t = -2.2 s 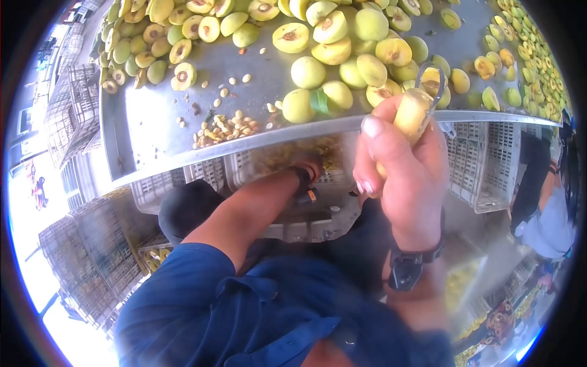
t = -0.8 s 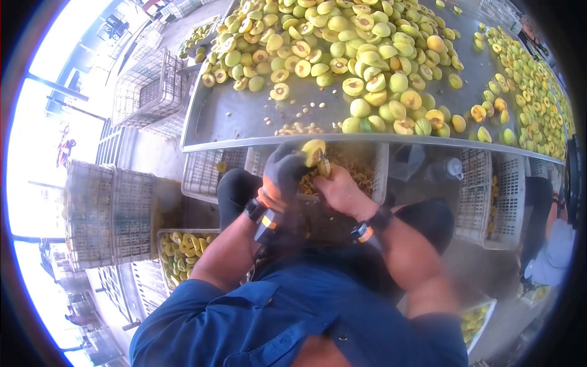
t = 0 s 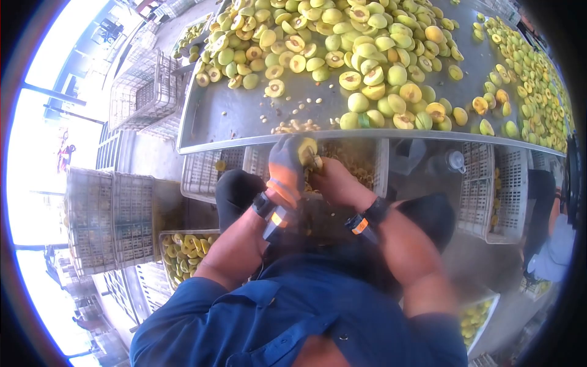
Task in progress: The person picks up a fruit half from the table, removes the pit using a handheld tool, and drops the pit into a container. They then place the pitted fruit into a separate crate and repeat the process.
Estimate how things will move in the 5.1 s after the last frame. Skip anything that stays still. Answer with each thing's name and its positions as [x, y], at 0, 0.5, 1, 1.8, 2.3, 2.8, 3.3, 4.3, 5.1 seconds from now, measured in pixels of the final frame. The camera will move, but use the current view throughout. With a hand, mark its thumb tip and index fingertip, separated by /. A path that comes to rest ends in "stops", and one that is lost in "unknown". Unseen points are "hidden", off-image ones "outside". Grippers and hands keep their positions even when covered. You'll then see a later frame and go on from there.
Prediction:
wooden-handled pitting tool: [317, 162] hidden hidden hidden [304, 150] [304, 153] [303, 150] [307, 153] [297, 165]
yellow-green fruit half: [307, 150] [308, 142] [299, 144] [305, 133] [289, 140] [292, 139] [289, 137] [291, 142] [295, 149]
left hand: [306, 151]/[308, 137] [302, 146]/[300, 134] [291, 147]/[288, 134] [299, 137]/[291, 123] [289, 138]/[281, 126] [293, 135]/[288, 125] [290, 133]/[288, 123] [292, 132]/[294, 123] [293, 147]/[292, 133]
right hand: [309, 176]/[311, 173] [307, 178]/[304, 173] [299, 172]/[301, 163] [297, 160]/[297, 154] [298, 162]/[297, 158] [297, 162]/[296, 154] [296, 157]/[293, 151] [301, 166]/[297, 163] [289, 177]/[293, 182]

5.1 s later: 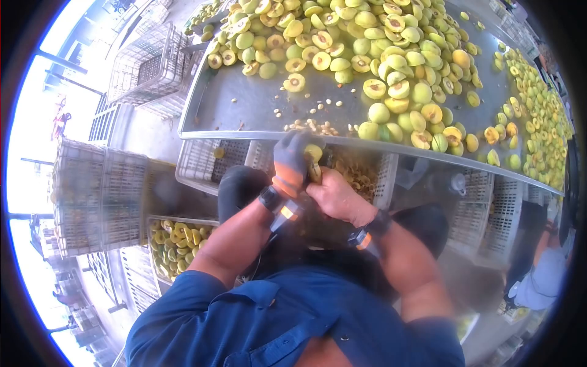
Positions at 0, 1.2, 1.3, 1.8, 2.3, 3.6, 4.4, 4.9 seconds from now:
wooden-handled pitting tool: [316, 172] [337, 174] [334, 174] [330, 156] [346, 154] [335, 181] [331, 162] [350, 138]
yellow-green fruit half: [313, 153] [237, 149] hidden hidden hidden hidden hidden hidden
yellow-green fruit half: [294, 83] [294, 83] [294, 83] [302, 91] [336, 132] [333, 151] hidden hidden
yellow-green fruit half: [295, 65] [295, 65] [295, 65] [295, 65] [295, 65] [295, 65] [278, 55] [336, 114]
left hand: [310, 151]/[313, 136] [235, 130]/[240, 133] [224, 129]/[217, 125] [304, 93]/[301, 84] [340, 140]/[329, 126] [332, 147]/[338, 134] [290, 66]/[282, 61] [335, 120]/[338, 107]
right hand: [306, 184]/[310, 189] [334, 188]/[339, 180] [332, 188]/[337, 180] [328, 167]/[334, 162] [339, 163]/[342, 156] [324, 199]/[328, 204] [319, 172]/[322, 177] [343, 146]/[347, 140]

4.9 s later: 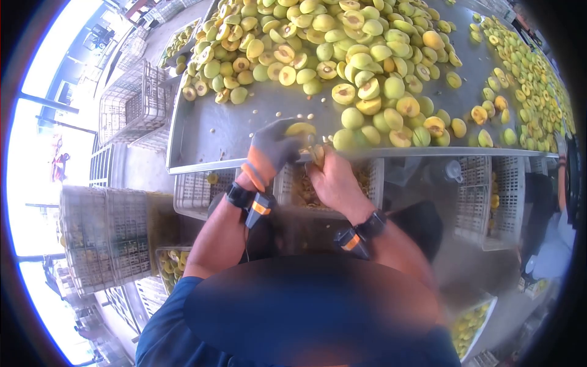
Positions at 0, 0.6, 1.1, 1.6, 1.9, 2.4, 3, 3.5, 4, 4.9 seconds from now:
wooden-handled pitting tool: [318, 154] [309, 184] [313, 200] [314, 177] [313, 177] [311, 180] [296, 190] [282, 193] [298, 201] [302, 195]
yellow-green fruit half: [300, 132] [302, 165] [234, 171] hidden hidden hidden hidden hidden hidden hidden
yellow-green fruit half: [287, 76] [287, 76] [287, 76] [287, 76] [290, 82] [302, 104] [190, 188] [258, 197] [282, 184] [293, 179]
left hand: [299, 140]/[302, 124] [299, 158]/[299, 143] [224, 150]/[233, 152] [268, 74]/[261, 61] [288, 82]/[282, 65] [295, 106]/[292, 95] [188, 195]/[183, 186] [251, 181]/[256, 173] [274, 171]/[278, 163] [293, 174]/[291, 160]
right hand: [311, 164]/[317, 156] [298, 199]/[307, 205] [303, 214]/[314, 222] [302, 190]/[304, 194] [302, 188]/[305, 190] [302, 195]/[304, 192] [290, 204]/[294, 205] [266, 205]/[270, 205] [290, 215]/[289, 216] [292, 208]/[288, 202]

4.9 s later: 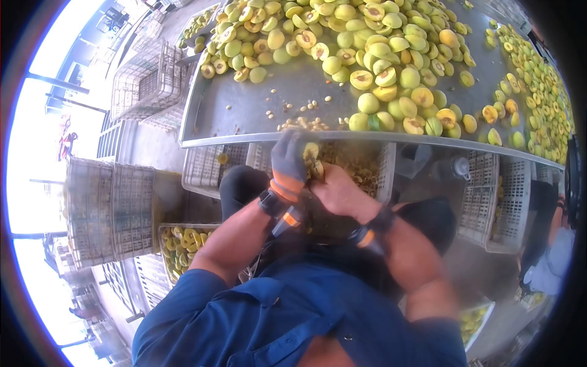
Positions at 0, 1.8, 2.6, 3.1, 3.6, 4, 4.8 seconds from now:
wooden-handled pitting tool: [317, 169] [325, 167] [335, 132] [339, 143] [339, 141] [336, 141] [321, 157]
yellow-green fruit half: hidden hidden [314, 70] [328, 124] [329, 121] [325, 122] [313, 141]
left hand: [310, 147]/[309, 134] [204, 144]/[201, 140] [314, 72]/[313, 66] [329, 127]/[326, 114] [330, 127]/[326, 115] [326, 129]/[322, 117] [307, 140]/[309, 121]
right hand: [307, 180]/[303, 175] [313, 180]/[319, 186] [329, 142]/[329, 140] [329, 153]/[330, 146] [332, 153]/[335, 144] [331, 153]/[331, 145] [312, 167]/[308, 165]

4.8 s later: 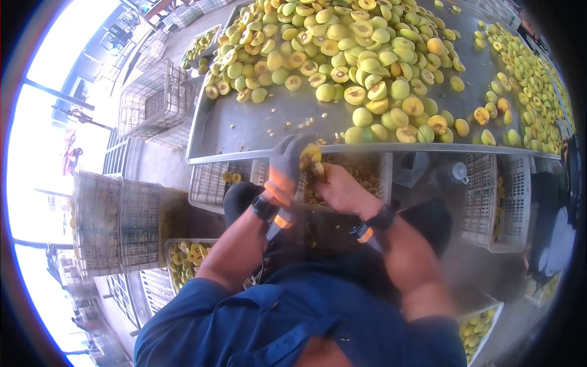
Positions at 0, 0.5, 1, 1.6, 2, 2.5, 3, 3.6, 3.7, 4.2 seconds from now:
wooden-handled pitting tool: [318, 169] [311, 185] [316, 184] [322, 167] [329, 152] [332, 156] [331, 153] [331, 159] [330, 159] [320, 172]
yellow-green fruit half: [310, 155] [313, 168] [259, 157] hidden hidden hidden hidden hidden hidden hidden
yellow-green fruit half: [293, 83] [293, 83] [293, 83] [293, 83] [304, 102] [322, 139] [318, 137] [322, 140] [321, 142] [318, 157]
left hand: [305, 154]/[306, 137] [315, 162]/[316, 148] [254, 153]/[251, 141] [285, 83]/[280, 74] [306, 106]/[304, 99] [320, 147]/[314, 136] [316, 148]/[309, 134] [316, 147]/[312, 141] [316, 151]/[313, 146] [311, 133]/[316, 138]
right hand: [310, 178]/[306, 177] [304, 201]/[312, 205] [308, 203]/[318, 207] [312, 177]/[315, 183] [321, 161]/[322, 163] [325, 168]/[324, 161] [325, 164]/[323, 159] [323, 172]/[314, 167] [322, 171]/[315, 165] [312, 184]/[308, 177]

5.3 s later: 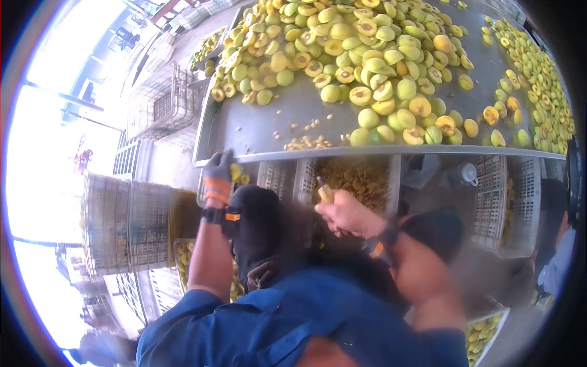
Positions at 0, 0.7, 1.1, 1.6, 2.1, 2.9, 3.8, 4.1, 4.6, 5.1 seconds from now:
wooden-handled pitting tool: [325, 193] [338, 160] [340, 157] [322, 180] [313, 189] [323, 173] [339, 155] [330, 165] [319, 186] [329, 186]
yellow-green fruit half: [330, 93] [320, 103] [330, 140] [320, 163] [317, 171] hidden hidden hidden hidden hidden
yellow-green fruit half: [322, 81] [322, 81] [322, 81] [322, 81] [322, 81] [322, 81] [334, 134] [324, 149] [321, 166] [278, 160]
left hand: [230, 154]/[232, 154] [320, 102]/[324, 90] [332, 144]/[335, 120] [318, 153]/[323, 145] [322, 176]/[326, 158] [277, 103]/[271, 92] [334, 138]/[329, 127] [320, 141]/[321, 127] [326, 167]/[327, 145] [274, 150]/[278, 140]
right hand: [317, 206]/[324, 214] [329, 170]/[328, 168] [334, 164]/[334, 157] [313, 195]/[319, 203] [305, 205]/[313, 208] [313, 185]/[316, 190] [328, 163]/[328, 165] [320, 178]/[325, 185] [311, 202]/[319, 207] [323, 203]/[329, 211]

